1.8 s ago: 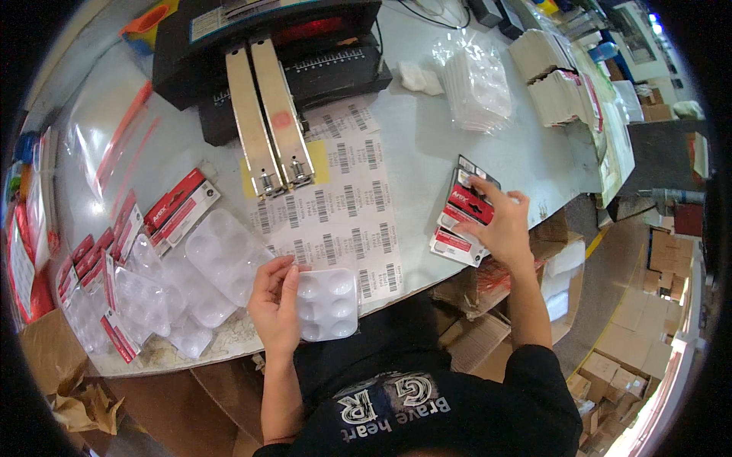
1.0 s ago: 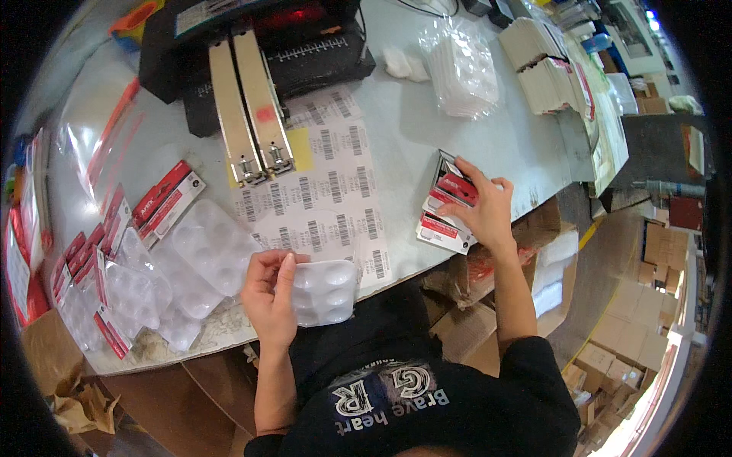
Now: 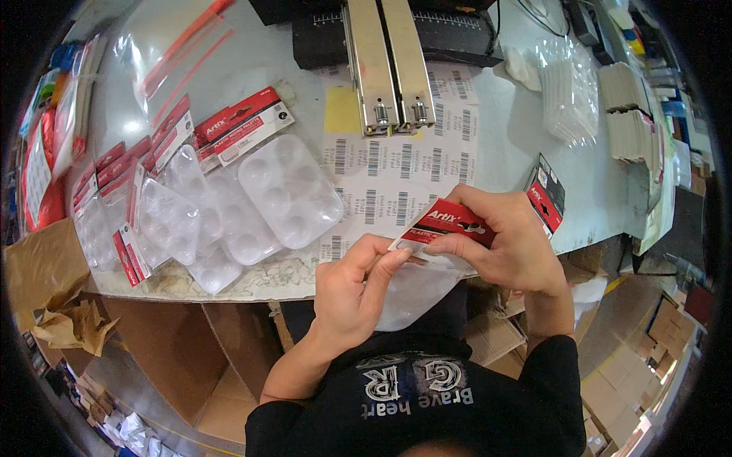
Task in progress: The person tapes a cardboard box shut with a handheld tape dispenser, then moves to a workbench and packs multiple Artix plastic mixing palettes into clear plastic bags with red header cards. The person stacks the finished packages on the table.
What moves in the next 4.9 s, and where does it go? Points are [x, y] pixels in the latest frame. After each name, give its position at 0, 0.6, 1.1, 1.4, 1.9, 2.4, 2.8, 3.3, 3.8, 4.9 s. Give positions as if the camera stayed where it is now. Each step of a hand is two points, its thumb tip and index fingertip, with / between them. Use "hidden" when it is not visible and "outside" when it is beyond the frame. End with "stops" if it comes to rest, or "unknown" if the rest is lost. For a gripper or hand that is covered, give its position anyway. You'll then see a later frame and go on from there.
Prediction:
bagged white mixing palette: [414, 291] [384, 276] [384, 229] [383, 210] [266, 208] hidden hidden hidden hidden hidden
red Artix header card: [446, 228] [384, 191] [371, 137] [367, 116] [241, 134] hidden hidden hidden hidden hidden
stack of bagged white palettes: [568, 97] [568, 97] [568, 97] [568, 97] [568, 97] [564, 100] [578, 188] [432, 262] [450, 280] [450, 280]
barcode label sheet: [395, 183] [395, 183] [395, 183] [395, 183] [395, 183] [280, 204] [272, 188] [298, 162] stops
bagged white mixing palette: hidden hidden hidden hidden hidden hidden hidden hidden [404, 277] [414, 301]
red Artix header card: hidden hidden hidden hidden hidden hidden hidden [544, 205] [536, 200] [570, 227]
left hand: [400, 253]/[402, 251] [335, 222]/[348, 221] [325, 167]/[339, 182] [330, 144]/[337, 171] [294, 206]/[273, 158] [254, 219]/[231, 171] [321, 206]/[280, 165] [386, 229]/[340, 188] [384, 223]/[358, 214] [407, 254]/[420, 241]
right hand: [431, 246]/[447, 216] [445, 223]/[439, 224] [432, 162]/[428, 172] [427, 140]/[419, 147] [607, 152]/[605, 149] [555, 100]/[553, 106] [556, 221]/[547, 183] [408, 291]/[436, 233] [510, 224]/[550, 173] [542, 237]/[554, 205]

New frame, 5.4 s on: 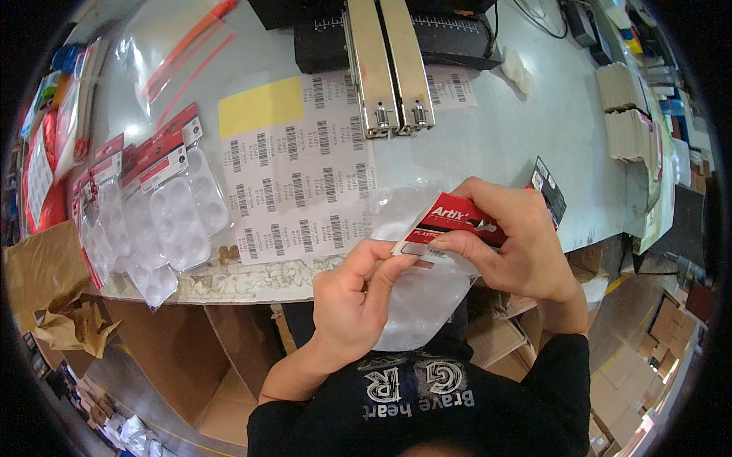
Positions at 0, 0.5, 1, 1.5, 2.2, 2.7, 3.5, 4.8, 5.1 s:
bagged white mixing palette: [417, 303] [427, 297] [398, 285] [391, 285] [392, 214] [247, 231] stops
red Artix header card: [448, 226] [448, 217] [404, 189] [385, 189] [374, 114] [227, 155] stops
bagged white mixing palette: hidden hidden hidden hidden hidden [417, 265] [406, 293] [385, 297] [385, 311]
red Artix header card: hidden hidden hidden hidden hidden [533, 205] [531, 166] [388, 201] [388, 214]
red Artix header card: hidden hidden hidden hidden hidden hidden [457, 202] [439, 164] [439, 164]
left hand: [401, 257]/[408, 254] [381, 249]/[386, 243] [342, 226]/[350, 216] [326, 210]/[339, 227] [326, 146]/[338, 169] [228, 206]/[212, 204] [375, 246]/[388, 244] [333, 236]/[350, 235] [331, 236]/[347, 241]
right hand: [437, 244]/[457, 214] [445, 232]/[454, 192] [455, 227]/[447, 229] [438, 213]/[437, 224] [430, 149]/[425, 156] [502, 223]/[547, 164] [503, 184]/[516, 143] [451, 233]/[450, 236] [444, 244]/[447, 251]

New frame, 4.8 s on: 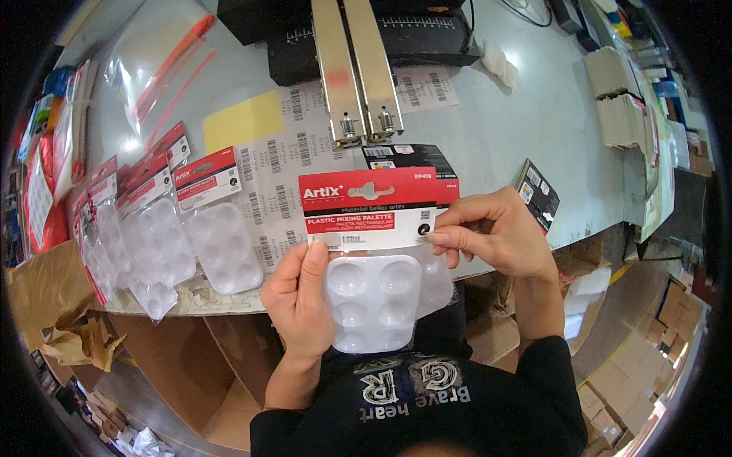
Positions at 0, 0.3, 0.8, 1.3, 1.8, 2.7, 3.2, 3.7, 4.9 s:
bagged white mixing palette: [372, 303] [373, 316] [364, 221] [204, 265] stops
red Artix header card: [367, 208] [369, 221] [345, 128] [185, 184] stops
red Artix header card: [412, 167] [412, 167] [412, 167] [408, 169] [540, 183] [436, 238] [377, 208] [351, 152] [194, 187]
bagged white mixing palette: hidden hidden hidden [416, 274] [405, 275] [405, 305] [371, 288] [367, 240] [243, 236]
left hand: [314, 246]/[332, 244] [312, 246]/[329, 250] [308, 164]/[322, 179] [315, 257]/[283, 246] [372, 267]/[358, 272] [380, 265]/[387, 262] [321, 242]/[327, 231] [306, 184]/[321, 201] [355, 241]/[354, 240]
right hand: [432, 237]/[432, 239] [426, 248]/[431, 255] [403, 149]/[402, 155] [420, 200]/[405, 129] [521, 217]/[525, 150] [446, 271]/[445, 232] [437, 236]/[430, 238] [411, 168]/[414, 186] [489, 245]/[530, 183]

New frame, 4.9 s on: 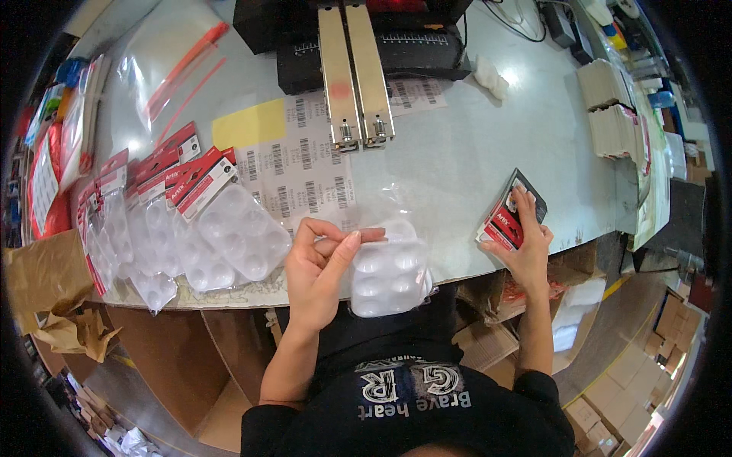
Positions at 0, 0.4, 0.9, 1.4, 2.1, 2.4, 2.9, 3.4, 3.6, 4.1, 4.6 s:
bagged white mixing palette: [387, 278] [377, 289] [386, 303] [380, 304] [384, 307] [386, 308] [395, 312] [387, 309] [386, 303] [364, 286] [360, 222]
red Artix header card: [511, 217] [515, 217] [515, 217] [532, 227] [516, 218] [516, 218] [490, 230] [414, 240] [410, 231] [363, 204] [344, 135]
left hand: [350, 238]/[349, 237] [355, 242]/[364, 234] [373, 252]/[384, 244] [366, 260]/[377, 248] unknown
right hand: [479, 251]/[520, 191] [477, 254]/[521, 196] [480, 250]/[523, 196] [526, 225]/[545, 202] [499, 248]/[538, 192] [499, 248]/[539, 194] [471, 262]/[485, 213] [410, 272]/[415, 232] [416, 255]/[425, 215] [423, 241]/[421, 244] [401, 153]/[397, 163]

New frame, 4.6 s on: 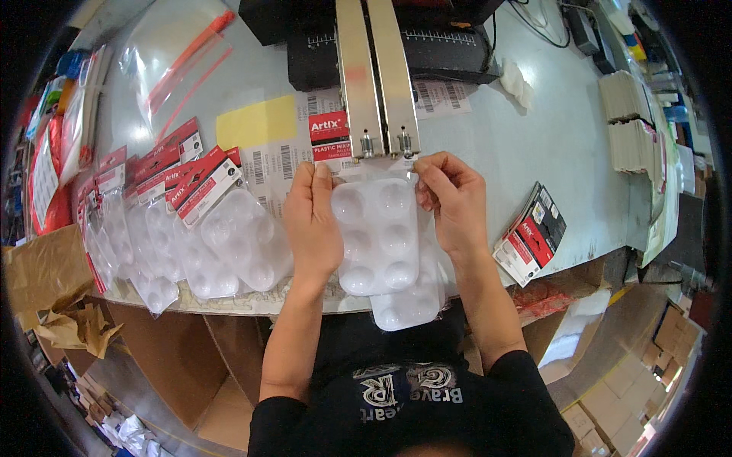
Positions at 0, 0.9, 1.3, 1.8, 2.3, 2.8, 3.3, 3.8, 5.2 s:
bagged white mixing palette: [375, 236] [290, 228] [290, 228] [290, 228] [290, 228] [290, 228] [290, 228] hidden hidden
red Artix header card: [360, 139] [257, 161] [257, 161] [257, 161] [257, 161] [257, 161] [257, 161] hidden hidden
bagged white mixing palette: hidden [402, 288] [408, 313] [407, 324] [382, 302] [373, 262] [374, 231] [285, 219] [287, 199]
red Artix header card: [533, 232] [529, 234] [522, 246] [439, 259] [387, 219] [365, 173] [360, 139] [257, 152] [258, 128]
bagged white mixing palette: hidden hidden hidden hidden hidden hidden hidden [404, 278] [384, 307]
red Artix header card: hidden hidden hidden hidden hidden hidden [533, 236] [524, 235] [399, 235]
left hand: [318, 167]/[327, 187] [366, 252]/[352, 253] [397, 279]/[405, 262] [393, 281]/[397, 278] [331, 247]/[344, 244] [318, 199]/[330, 218] [315, 172]/[326, 191] [296, 243]/[288, 210] [347, 259]/[353, 253]
right hand: [422, 162]/[417, 172] [503, 255]/[551, 205] [500, 253]/[515, 217] [418, 281]/[438, 246] [439, 254]/[436, 257] [423, 200]/[419, 208] [416, 164]/[409, 168] [499, 260]/[549, 203] [442, 258]/[455, 234]

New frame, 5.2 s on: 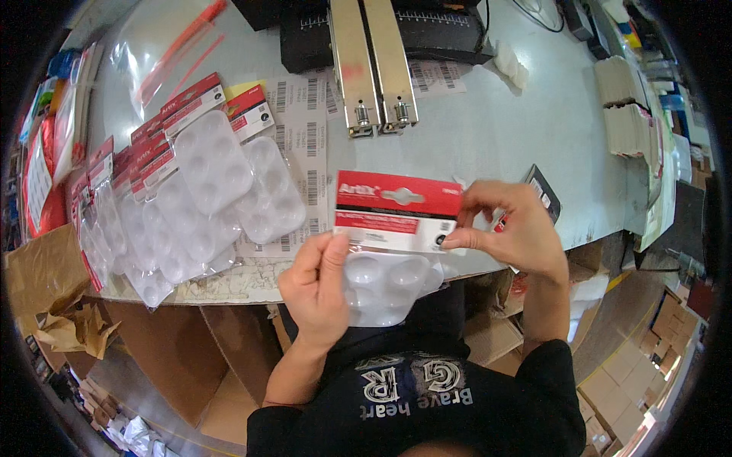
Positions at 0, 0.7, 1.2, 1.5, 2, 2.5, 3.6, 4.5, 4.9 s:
bagged white mixing palette: [383, 288] [383, 238] [277, 221] [240, 214] stops
red Artix header card: [397, 211] [362, 146] [240, 132] [208, 149] stops
bagged white mixing palette: [432, 274] [432, 274] [432, 274] [403, 255] [393, 281] [414, 286] [387, 277] [375, 218] [379, 214]
red Artix header card: hidden hidden [516, 228] [519, 221] [518, 219] [523, 226] [383, 197] [357, 117] [357, 117]
left hand: [344, 239]/[349, 233] [321, 173]/[332, 191] [240, 172]/[237, 174] [365, 234]/[341, 232] [359, 243]/[353, 234] [388, 248]/[396, 237] [332, 228]/[344, 229] [316, 146]/[326, 168] [318, 149]/[328, 171]
right hand: [442, 236]/[454, 211] [423, 159]/[422, 170] [486, 197]/[510, 154] [490, 241]/[543, 187] [478, 256]/[535, 195] [500, 253]/[534, 210] [439, 233]/[435, 240] [417, 140]/[413, 147] [418, 144]/[413, 152]

